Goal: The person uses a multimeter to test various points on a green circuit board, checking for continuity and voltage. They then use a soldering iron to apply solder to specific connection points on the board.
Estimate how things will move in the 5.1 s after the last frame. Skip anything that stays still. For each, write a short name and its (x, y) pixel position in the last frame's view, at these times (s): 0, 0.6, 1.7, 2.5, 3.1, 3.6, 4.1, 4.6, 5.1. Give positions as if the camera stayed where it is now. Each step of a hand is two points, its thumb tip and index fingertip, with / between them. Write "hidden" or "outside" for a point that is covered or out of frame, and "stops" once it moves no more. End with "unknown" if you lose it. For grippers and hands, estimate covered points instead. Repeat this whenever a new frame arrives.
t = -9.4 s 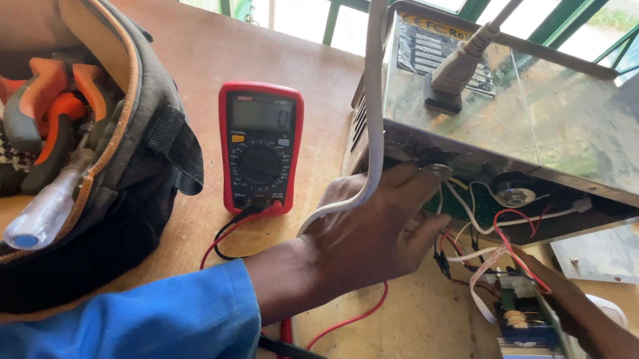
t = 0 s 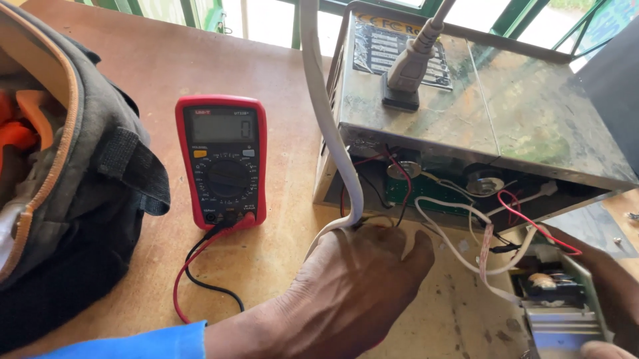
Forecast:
green circuit board: (559, 304) (526, 307) (515, 301) (506, 307) (509, 306) (510, 302) (501, 310) (485, 312) (473, 314)
bundle of thin white and red wires: (464, 234) (455, 240) (439, 247) (445, 259) (443, 256) (441, 258) (436, 252) (434, 246) (439, 240)
left hand: (389, 276)/(415, 242) (387, 274)/(394, 269) (409, 300)/(439, 277) (404, 310)/(485, 248) (415, 299)/(457, 264) (421, 287)/(414, 277) (421, 260)/(416, 222) (395, 255)/(414, 228) (428, 300)/(431, 292)
right hand: (572, 335)/(552, 232) (554, 269)/(529, 230) (544, 253)/(523, 231) (524, 303)/(503, 244) (531, 302)/(512, 243) (511, 251)/(515, 260) (505, 347)/(489, 262) (488, 346)/(482, 255) (476, 301)/(469, 276)

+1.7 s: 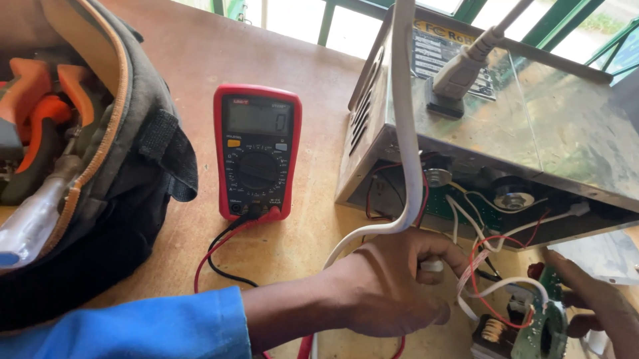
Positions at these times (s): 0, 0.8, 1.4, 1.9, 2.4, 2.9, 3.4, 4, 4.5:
green circuit board: (529, 321) (517, 326) (521, 326) (523, 322) (512, 328) (499, 330) (499, 332) (490, 347) outside
bundle of thin white and red wires: (471, 261) (479, 274) (475, 271) (475, 273) (470, 266) (470, 260) (474, 254) (462, 250) (481, 253)
left hand: (438, 312)/(469, 291) (435, 322)/(520, 267) (444, 312)/(487, 280) (452, 300)/(444, 289) (455, 273)/(448, 233) (429, 266)/(448, 240) (460, 314)/(462, 306) (463, 299)/(436, 291) (470, 302)/(509, 287)
right hand: (564, 275)/(542, 251) (536, 323)/(518, 262) (545, 323)/(529, 262) (529, 270)/(530, 279) outside/(503, 279) outside/(499, 271) (499, 319)/(491, 292) (474, 313)/(482, 319) (491, 327)/(464, 318)

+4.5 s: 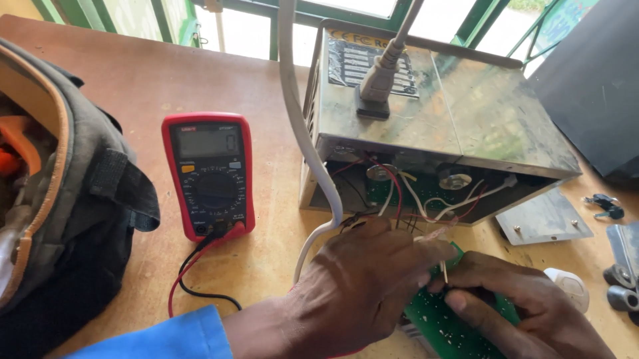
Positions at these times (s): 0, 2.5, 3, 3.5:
green circuit board: (454, 321) (467, 312) stops
soldering iron with blue handle: hidden (583, 347) (613, 336) outside
left hand: (420, 273)/(451, 254) (424, 253)/(409, 260) (420, 253)/(406, 256) (418, 252)/(396, 264)
right hand: (451, 294)/(431, 291) (610, 260)/(594, 248) unknown

